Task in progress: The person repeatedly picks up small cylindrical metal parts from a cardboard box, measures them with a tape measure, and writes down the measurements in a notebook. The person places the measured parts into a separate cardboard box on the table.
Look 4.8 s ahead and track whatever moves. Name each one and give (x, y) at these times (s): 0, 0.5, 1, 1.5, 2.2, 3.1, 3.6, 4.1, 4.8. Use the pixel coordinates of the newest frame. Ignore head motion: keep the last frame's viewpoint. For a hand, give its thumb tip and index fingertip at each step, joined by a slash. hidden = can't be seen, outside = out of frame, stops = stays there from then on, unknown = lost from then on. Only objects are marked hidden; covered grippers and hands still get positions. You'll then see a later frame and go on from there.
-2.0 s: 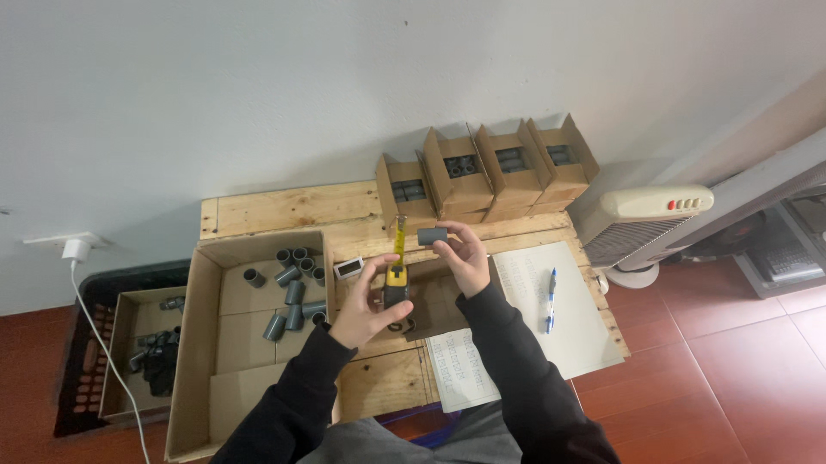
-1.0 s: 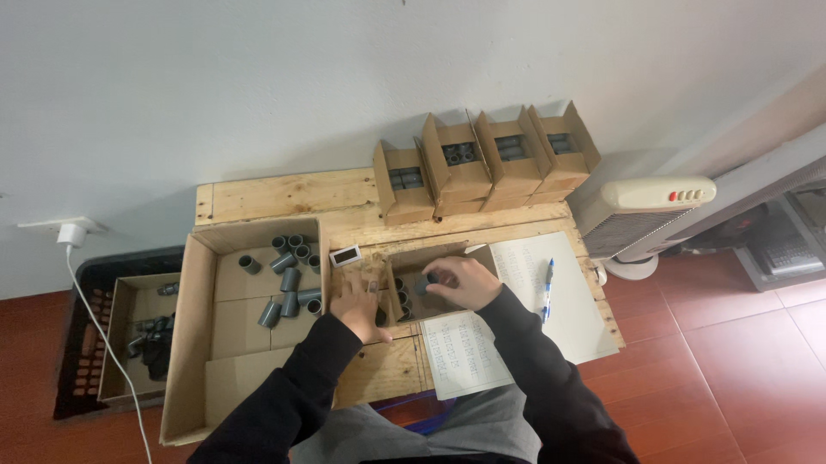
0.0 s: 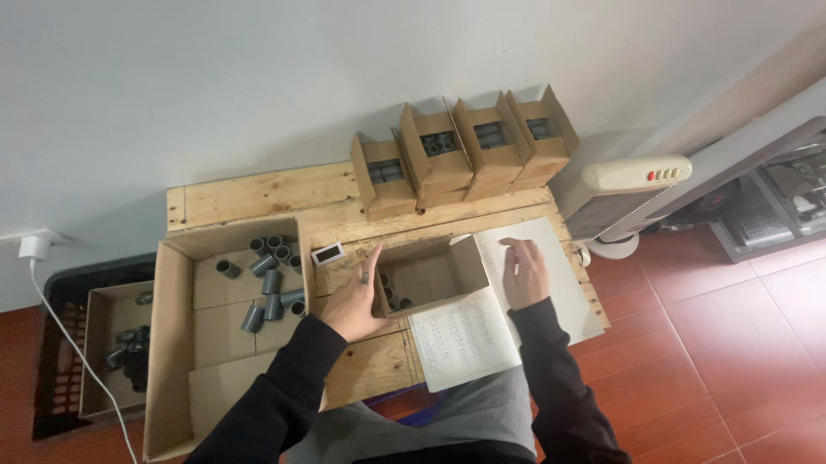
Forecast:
yellow and black tape measure: hidden hidden hidden hidden hidden (351, 319) (351, 319) (351, 319) (347, 262)
short gray pipe coupling: (253, 318) (253, 318) (253, 318) (253, 318) (253, 318) (245, 313) (256, 286) (415, 211) (408, 224)
left hand: (388, 327)/(377, 240) (393, 326)/(379, 242) (394, 325)/(380, 241) (395, 327)/(381, 244) (389, 325)/(380, 244) (253, 313)/(248, 302) (262, 291)/(253, 281) (363, 288)/(345, 272) (364, 272)/(336, 242)
right hand: (511, 250)/(501, 240) (534, 269)/(522, 255) (507, 265)/(508, 263) (502, 267)/(503, 266) (548, 272)/(534, 260) (498, 240)/(467, 229) (417, 252)/(404, 243) (409, 218)/(407, 195) (400, 233)/(401, 213)

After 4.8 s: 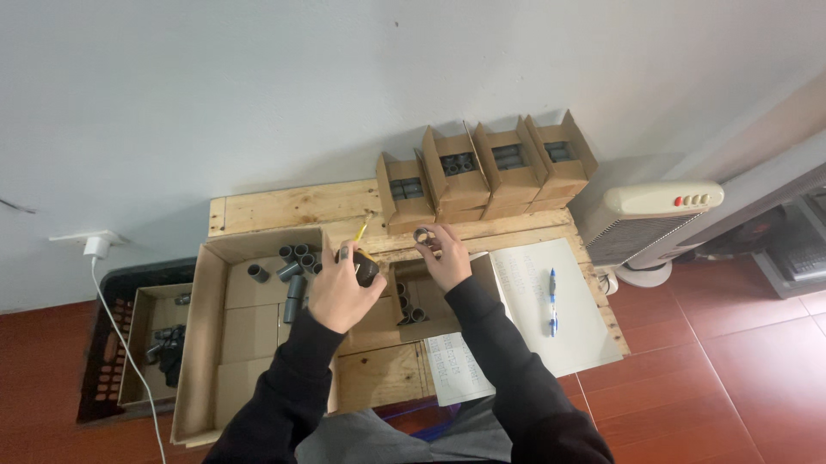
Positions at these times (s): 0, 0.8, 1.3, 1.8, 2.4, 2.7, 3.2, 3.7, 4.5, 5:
yellow and black tape measure: (363, 268) (395, 282) stops
left hand: (379, 279)/(355, 251) (408, 295)/(406, 262) (406, 295)/(404, 254) (406, 296)/(405, 262) (407, 297)/(402, 255) stops
right hand: (417, 246)/(419, 227) (418, 244)/(421, 221) (417, 243)/(420, 220) (415, 244)/(418, 220) (413, 230)/(415, 211) (414, 232)/(415, 215) (416, 232)/(416, 215) (416, 232)/(416, 215) (434, 220)/(422, 215) (433, 220)/(421, 220)

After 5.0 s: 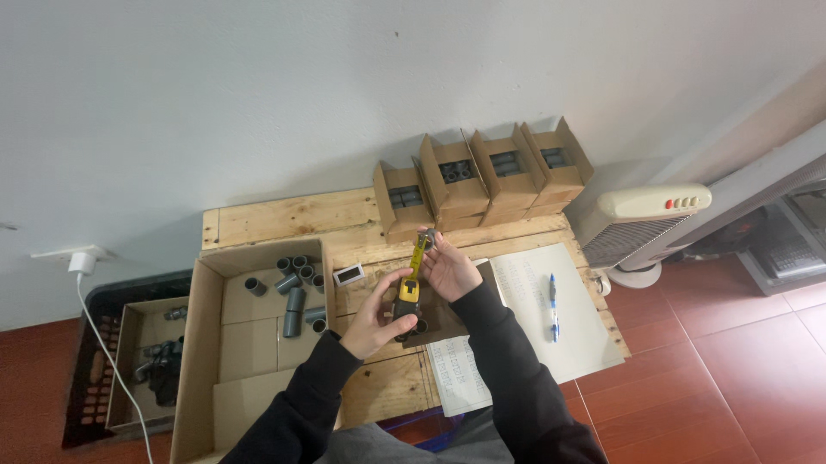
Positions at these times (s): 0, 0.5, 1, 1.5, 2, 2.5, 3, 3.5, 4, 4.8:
yellow and black tape measure: (407, 302) (408, 302) (407, 297) (410, 301) (411, 302) (410, 301) (368, 293) (380, 323) hidden hidden
short gray pipe coupling: (427, 238) (429, 239) (429, 239) (426, 241) (426, 240) (426, 240) (445, 246) (430, 296) (426, 296) hidden
left hand: (419, 318)/(412, 270) (419, 318)/(413, 269) (419, 311)/(409, 265) (424, 316)/(412, 267) (423, 315)/(411, 268) (423, 316)/(411, 267) (388, 302)/(367, 281) (390, 339)/(371, 310) (409, 356)/(374, 305) (402, 346)/(380, 280)
right hand: (436, 233)/(424, 234) (437, 234)/(425, 235) (429, 244)/(433, 224) (422, 251)/(432, 230) (421, 250)/(432, 229) (420, 250)/(431, 229) (452, 247)/(445, 229) (428, 292)/(430, 282) (417, 304)/(424, 294) (531, 271)/(530, 268)

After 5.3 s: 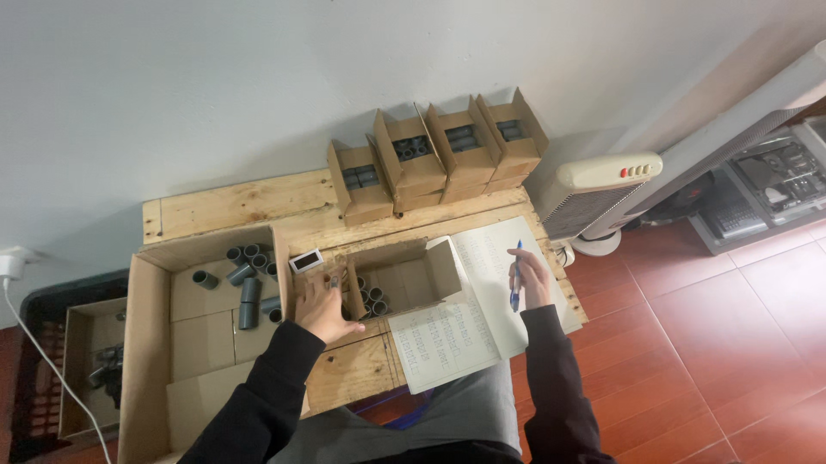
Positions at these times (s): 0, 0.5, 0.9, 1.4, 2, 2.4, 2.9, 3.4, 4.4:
short gray pipe coupling: hidden hidden hidden hidden hidden (271, 396) (272, 387) (276, 310) (376, 230)
left hand: (364, 329)/(337, 277) (367, 329)/(340, 264) (367, 329)/(340, 266) (368, 330)/(339, 264) (361, 331)/(336, 293) (267, 331)/(265, 318) (252, 393)/(258, 392) (284, 321)/(274, 302) (342, 332)/(336, 302)
right hand: (522, 263)/(509, 250) (487, 265)/(487, 260) (480, 269)/(480, 266) (506, 265)/(501, 256) (529, 274)/(507, 260) (533, 264)/(513, 248) (476, 252)/(461, 240) (410, 278)/(394, 268) (369, 236)/(375, 219)

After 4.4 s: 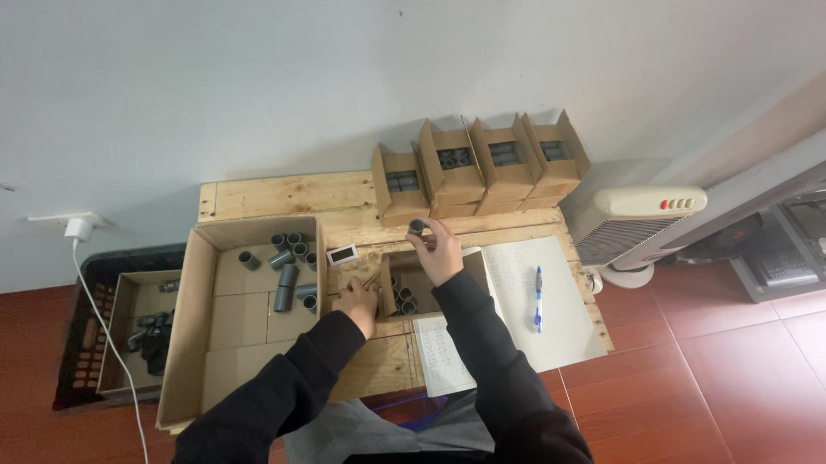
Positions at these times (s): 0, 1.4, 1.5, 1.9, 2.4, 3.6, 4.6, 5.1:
yellow and black tape measure: (369, 304) (397, 284) stops
left hand: (370, 325)/(367, 296) (409, 298)/(404, 251) (409, 298)/(404, 251) (410, 298)/(402, 250) (409, 298)/(401, 250) (411, 298)/(403, 247) stops
right hand: (408, 235)/(416, 220) (416, 241)/(420, 221) (416, 243)/(420, 221) (418, 241)/(420, 220) (418, 241)/(420, 219) (416, 230)/(415, 210) (416, 230)/(415, 211) (431, 222)/(428, 202)

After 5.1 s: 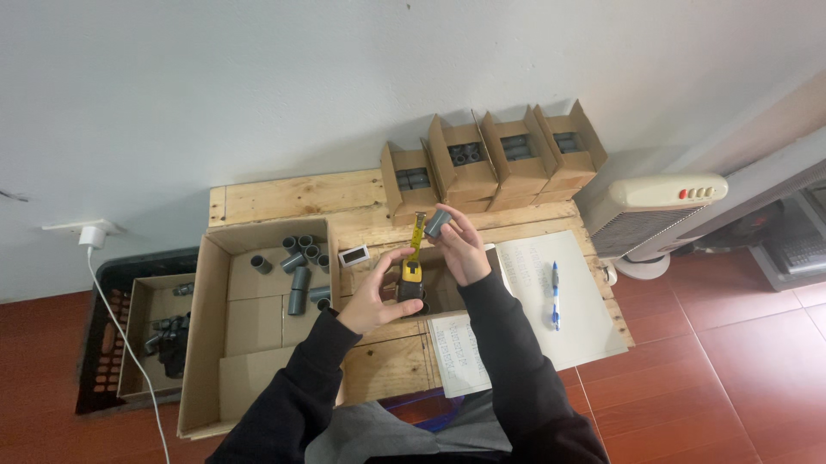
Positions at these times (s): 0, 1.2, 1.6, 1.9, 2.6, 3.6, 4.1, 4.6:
yellow and black tape measure: (410, 284) (416, 285) (416, 285) (416, 285) (417, 285) (417, 288) (416, 287) (375, 266)
left hand: (423, 304)/(411, 247) (429, 311)/(420, 257) (429, 311)/(420, 257) (429, 311)/(420, 257) (430, 310)/(420, 256) (431, 310)/(422, 256) (429, 310)/(418, 256) (396, 281)/(382, 244)
right hand: (443, 224)/(439, 204) (443, 229)/(433, 212) (443, 228)/(433, 211) (442, 229)/(434, 211) (426, 238)/(437, 216) (430, 238)/(440, 217) (429, 238)/(439, 216) (454, 233)/(456, 209)

